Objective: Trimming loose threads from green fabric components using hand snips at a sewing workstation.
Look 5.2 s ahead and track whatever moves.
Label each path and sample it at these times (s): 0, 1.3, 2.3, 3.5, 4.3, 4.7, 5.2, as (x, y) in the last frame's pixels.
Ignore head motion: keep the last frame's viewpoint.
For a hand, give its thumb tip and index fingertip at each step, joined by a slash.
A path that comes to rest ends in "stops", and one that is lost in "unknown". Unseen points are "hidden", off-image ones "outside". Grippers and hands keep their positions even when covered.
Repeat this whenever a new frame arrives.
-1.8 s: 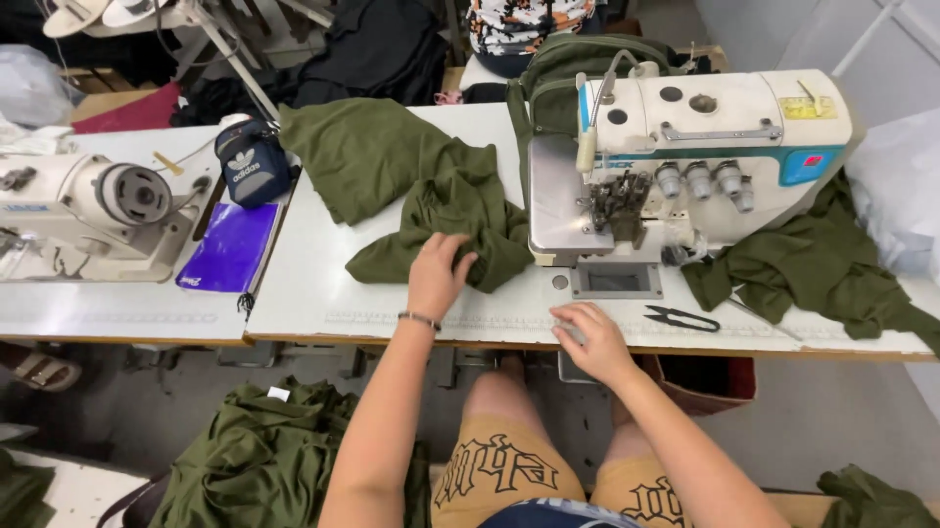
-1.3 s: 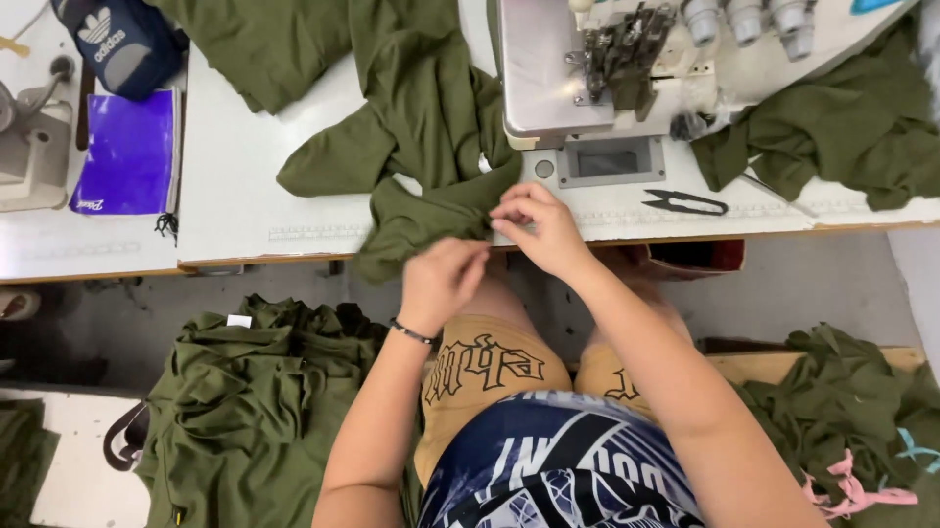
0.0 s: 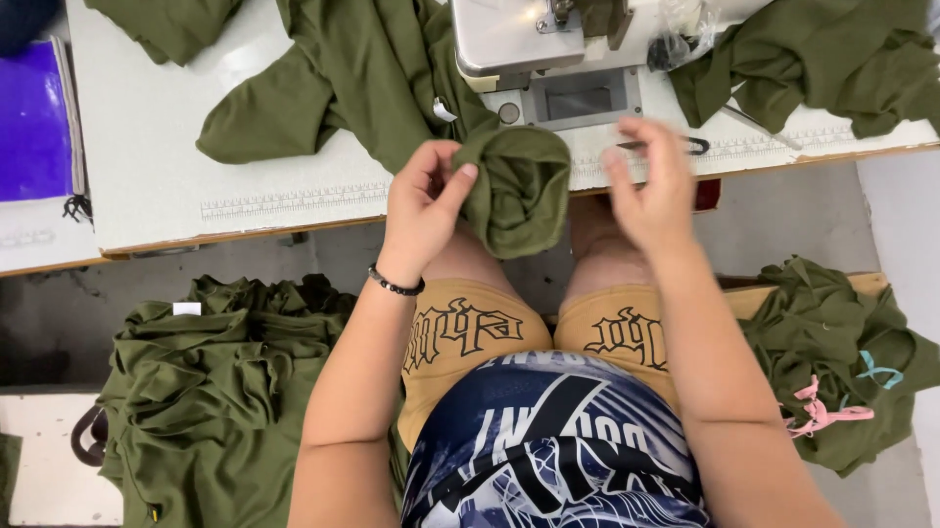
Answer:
olive green shirt with white label: (394, 91) (407, 96) (428, 96) (438, 92) (441, 93) (440, 91) (442, 99)
black thread snips: (668, 145) (625, 176) (644, 137) (573, 227) (556, 228) stops
left hand: (469, 171)/(471, 157) (517, 214)/(509, 201) (520, 200)/(522, 190) (529, 206)/(532, 196) (535, 217)/(537, 208) stops
right hand: (611, 150)/(624, 123) (579, 188)/(573, 178) (621, 133)/(614, 126) (558, 215)/(546, 201) (560, 225)/(548, 217) stops

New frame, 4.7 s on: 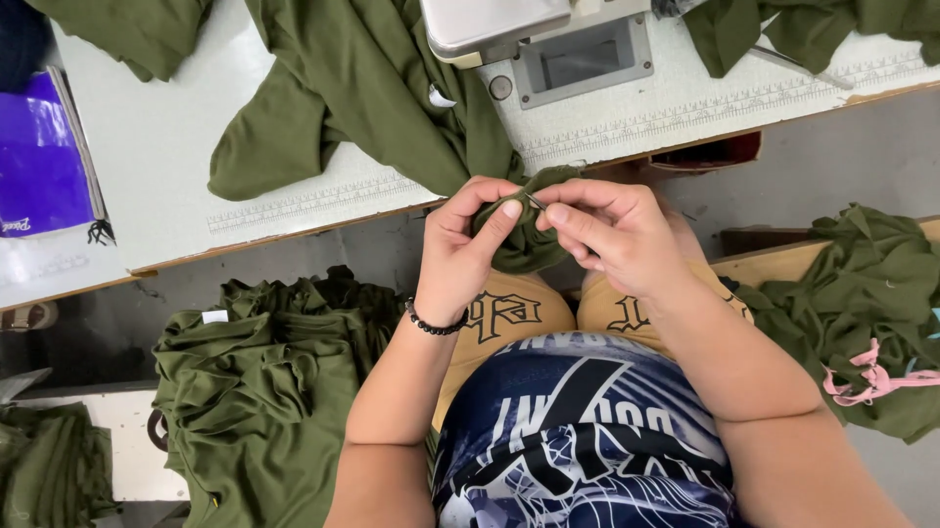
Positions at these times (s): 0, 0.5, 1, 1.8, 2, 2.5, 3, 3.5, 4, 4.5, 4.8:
olive green shirt with white label: (382, 91) (384, 98) (384, 100) (386, 104) (387, 105) (395, 102) stops
black thread snips: (549, 211) (553, 214) (591, 183) (573, 222) (571, 222) (575, 225) (574, 224) (568, 232) (556, 223) (571, 226) (581, 222)
left hand: (518, 204)/(522, 195) (523, 209)/(526, 200) (487, 211)/(478, 174) (518, 201)/(525, 194) (520, 202)/(526, 194) (522, 205)/(527, 196) (522, 205)/(527, 196) (526, 209)/(527, 201) (524, 204)/(529, 197) stops
right hand: (554, 212)/(539, 201) (549, 210)/(541, 202) (549, 201)/(546, 188) (557, 214)/(538, 197) (556, 217)/(538, 198) (555, 219)/(536, 200) (555, 218)/(537, 202) (560, 212)/(546, 210) (557, 210)/(544, 211) (577, 199)/(554, 213) (564, 214)/(553, 196)

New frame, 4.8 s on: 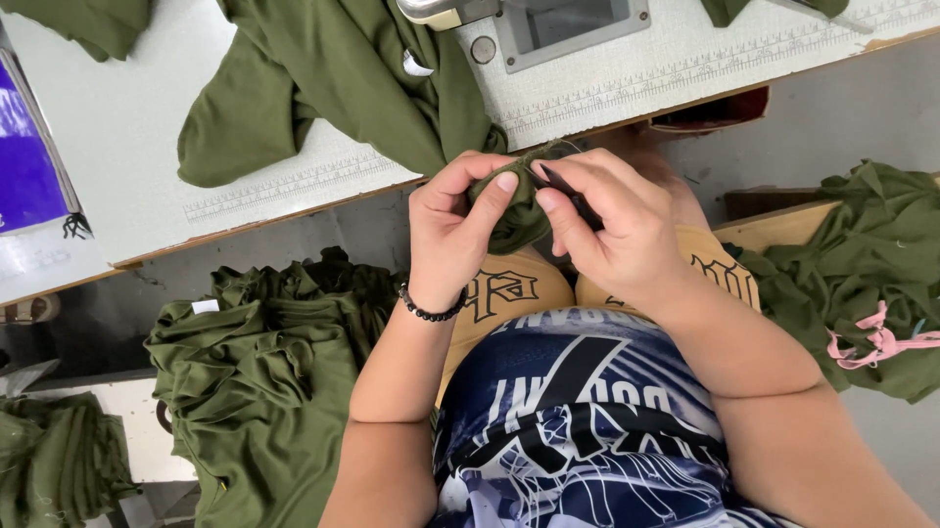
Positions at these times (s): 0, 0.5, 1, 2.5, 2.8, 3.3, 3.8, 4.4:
olive green shirt with white label: (358, 73) (356, 70) (359, 62) (294, 39) (290, 46) (296, 40) stops
black thread snips: (570, 195) (567, 196) (568, 194) (587, 90) (671, 41) outside (573, 126) (587, 84)
left hand: (511, 176)/(520, 168) (513, 176)/(522, 167) (511, 175)/(523, 167) (521, 179)/(529, 147) (519, 190)/(495, 193) (479, 164)/(465, 154) (492, 146)/(488, 143) (489, 133)/(488, 127)
right hand: (551, 187)/(539, 167) (548, 188)/(535, 172) (535, 183)/(535, 192) (552, 110)/(548, 113) (617, 80)/(614, 79) (727, 7)/(713, 4) (529, 131)/(518, 130) (548, 90)/(538, 101)

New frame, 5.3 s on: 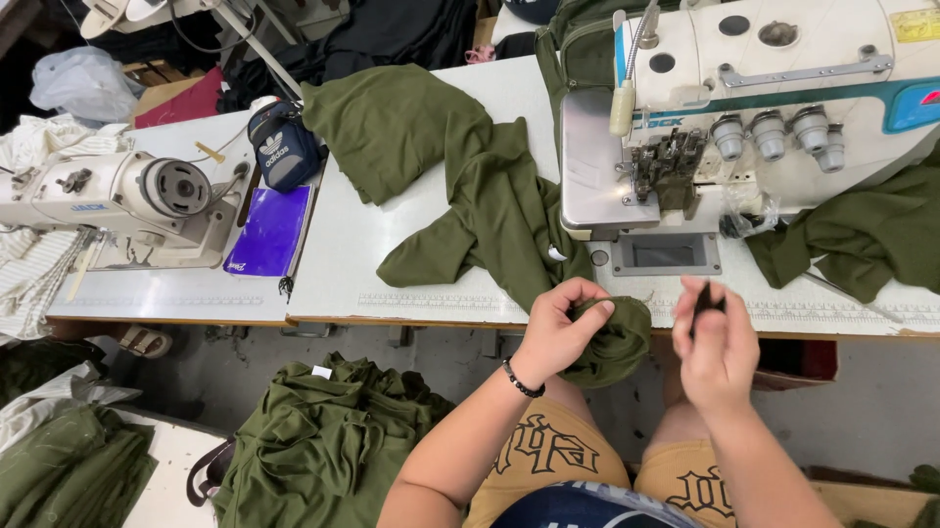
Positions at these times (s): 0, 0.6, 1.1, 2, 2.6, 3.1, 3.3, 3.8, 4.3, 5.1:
olive green shirt with white label: (507, 227) (505, 227) (505, 230) (506, 228) (530, 237) (529, 237) (530, 237) stops
black thread snips: (705, 305) (648, 332) (649, 333) (648, 337) (642, 345) (643, 343) (642, 344) (645, 345) (640, 338) (655, 339)
left hand: (609, 303)/(612, 301) (615, 311)/(613, 312) (615, 315)/(619, 313) (612, 322)/(613, 317) (599, 318)/(605, 317) (602, 325)/(605, 322) (604, 325)/(607, 320) (607, 327)/(610, 323) (607, 331)/(610, 330) (616, 335)/(618, 329)
right hand: (701, 311)/(669, 294) (642, 333)/(623, 325) (644, 328)/(620, 326) (650, 335)/(622, 323) (638, 339)/(621, 323) (631, 336)/(620, 321) (630, 337)/(620, 323) (633, 334)/(622, 326) (626, 335)/(622, 353) (631, 341)/(635, 346)

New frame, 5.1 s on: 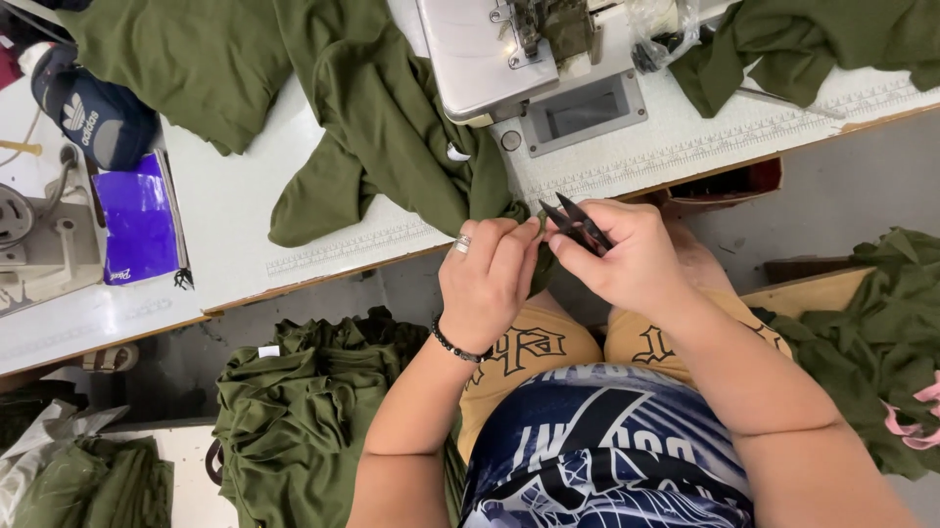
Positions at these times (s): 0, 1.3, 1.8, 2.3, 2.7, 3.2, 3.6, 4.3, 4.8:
olive green shirt with white label: (404, 141) (367, 152) (382, 144) (391, 144) (390, 143) (381, 141) (368, 150) stops
black thread snips: (576, 224) (573, 212) (562, 193) (570, 210) (557, 207) (542, 208) (560, 217) (575, 198) (601, 198)
left hand: (532, 234)/(533, 226) (513, 232)/(521, 230) (490, 218)/(478, 195) (495, 216)/(468, 192) (492, 211)/(460, 190) (502, 212)/(471, 190) (511, 210)/(511, 195) (519, 261)/(507, 259) (534, 282)/(530, 261)
right hand: (551, 234)/(556, 239) (549, 224)/(543, 223) (538, 215)/(531, 226) (530, 217)/(533, 195) (535, 197)/(531, 199) (530, 188)/(528, 197) (537, 199)/(530, 208) (555, 219)/(556, 245) (576, 217)/(567, 232)

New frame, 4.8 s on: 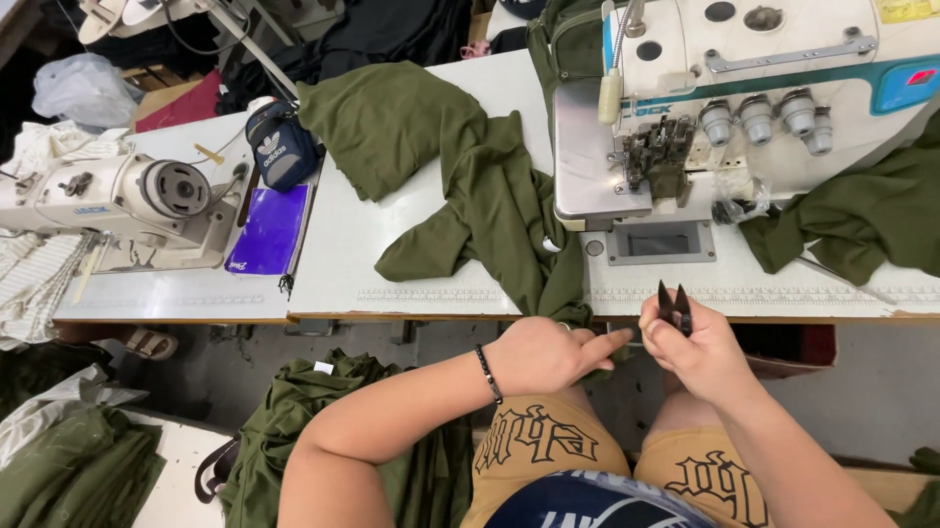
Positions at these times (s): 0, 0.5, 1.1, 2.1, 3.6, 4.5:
olive green shirt with white label: (499, 220) (498, 223) (506, 225) (512, 230) stops
black thread snips: (674, 311) (636, 319) (805, 294) (618, 324) (600, 327) (613, 331)
left hand: (606, 361)/(604, 345) (619, 350)/(604, 315) (575, 305)/(562, 295) (582, 305)/(584, 297) (586, 320)/(590, 315) (577, 320)/(585, 316)
right hand: (648, 322)/(640, 332) (607, 330)/(617, 333) (842, 237)/(820, 253) (623, 318)/(606, 318) (609, 326)/(595, 334) (619, 324)/(604, 323)

